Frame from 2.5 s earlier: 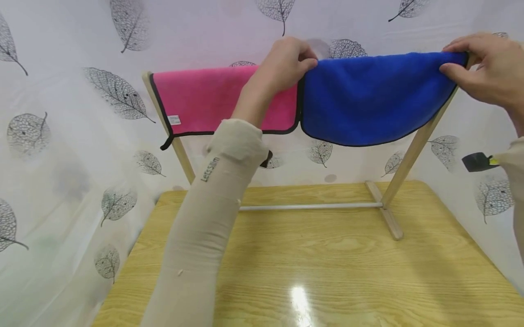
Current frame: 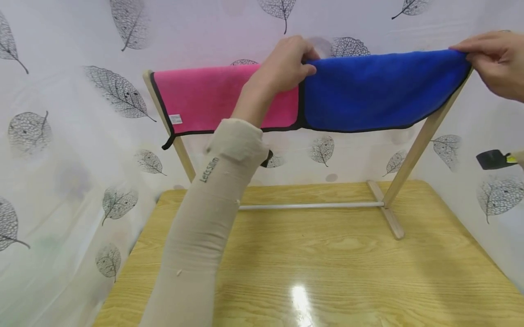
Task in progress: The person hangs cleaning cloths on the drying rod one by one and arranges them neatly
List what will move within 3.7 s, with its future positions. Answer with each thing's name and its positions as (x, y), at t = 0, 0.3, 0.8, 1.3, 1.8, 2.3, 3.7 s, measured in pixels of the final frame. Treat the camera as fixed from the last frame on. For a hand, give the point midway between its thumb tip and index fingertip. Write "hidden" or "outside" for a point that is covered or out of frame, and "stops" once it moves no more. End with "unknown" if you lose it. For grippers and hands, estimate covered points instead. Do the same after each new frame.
left hand: (317, 63) (317, 62) (316, 61) (319, 55) (315, 45) (283, 72) unknown
right hand: (463, 45) (461, 47) (458, 47) (463, 44) (481, 37) (460, 64) unknown

